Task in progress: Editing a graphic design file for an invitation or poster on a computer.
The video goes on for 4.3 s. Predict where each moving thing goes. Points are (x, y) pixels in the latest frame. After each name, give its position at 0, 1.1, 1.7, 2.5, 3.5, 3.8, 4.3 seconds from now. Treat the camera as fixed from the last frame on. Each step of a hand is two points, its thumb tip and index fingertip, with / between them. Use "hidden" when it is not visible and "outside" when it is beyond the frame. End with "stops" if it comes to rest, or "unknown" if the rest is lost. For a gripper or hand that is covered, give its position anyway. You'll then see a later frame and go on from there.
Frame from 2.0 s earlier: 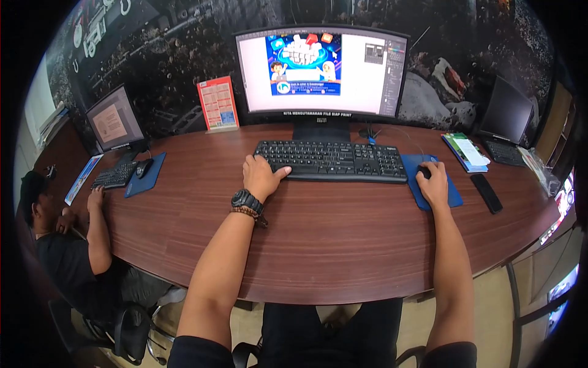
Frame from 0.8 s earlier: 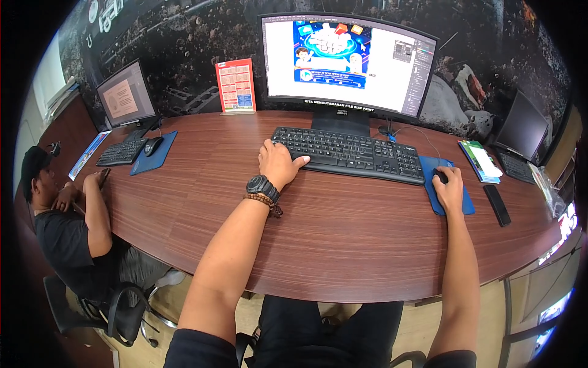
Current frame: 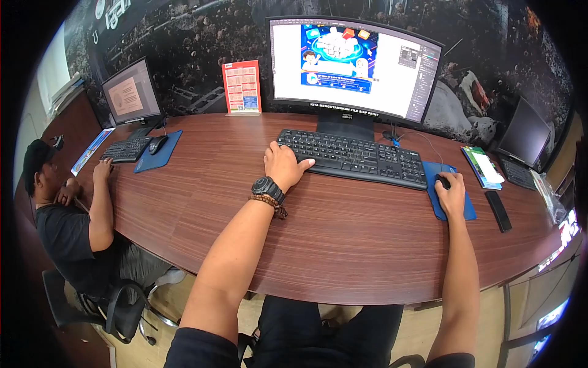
left hand: (312, 162)/(284, 155) (313, 162)/(283, 154) (313, 162)/(284, 154) (309, 157)/(291, 147) stops

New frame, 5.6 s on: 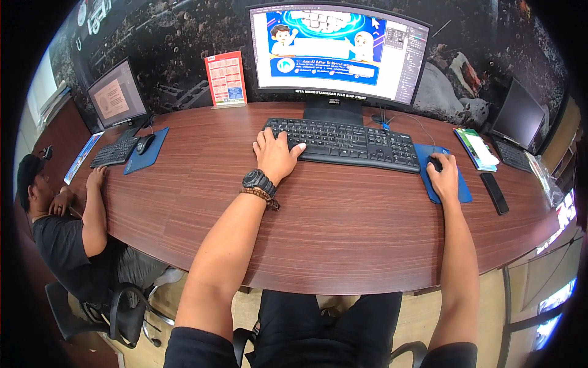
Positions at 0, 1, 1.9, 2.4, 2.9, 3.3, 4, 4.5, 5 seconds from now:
left hand: (302, 146)/(283, 134) (323, 136)/(300, 132) (297, 145)/(267, 144) stops

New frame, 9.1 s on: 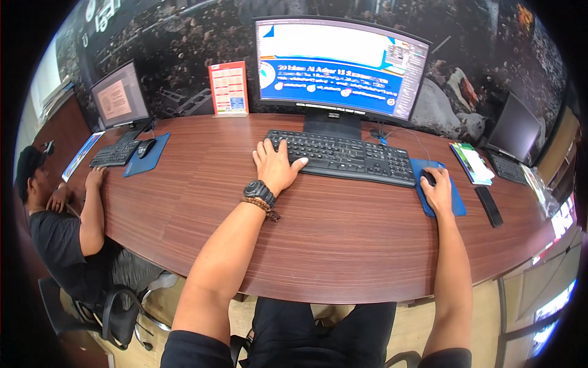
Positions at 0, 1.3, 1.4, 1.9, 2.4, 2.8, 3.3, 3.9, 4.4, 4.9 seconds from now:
left hand: (306, 160)/(285, 141) (299, 159)/(269, 155) stops

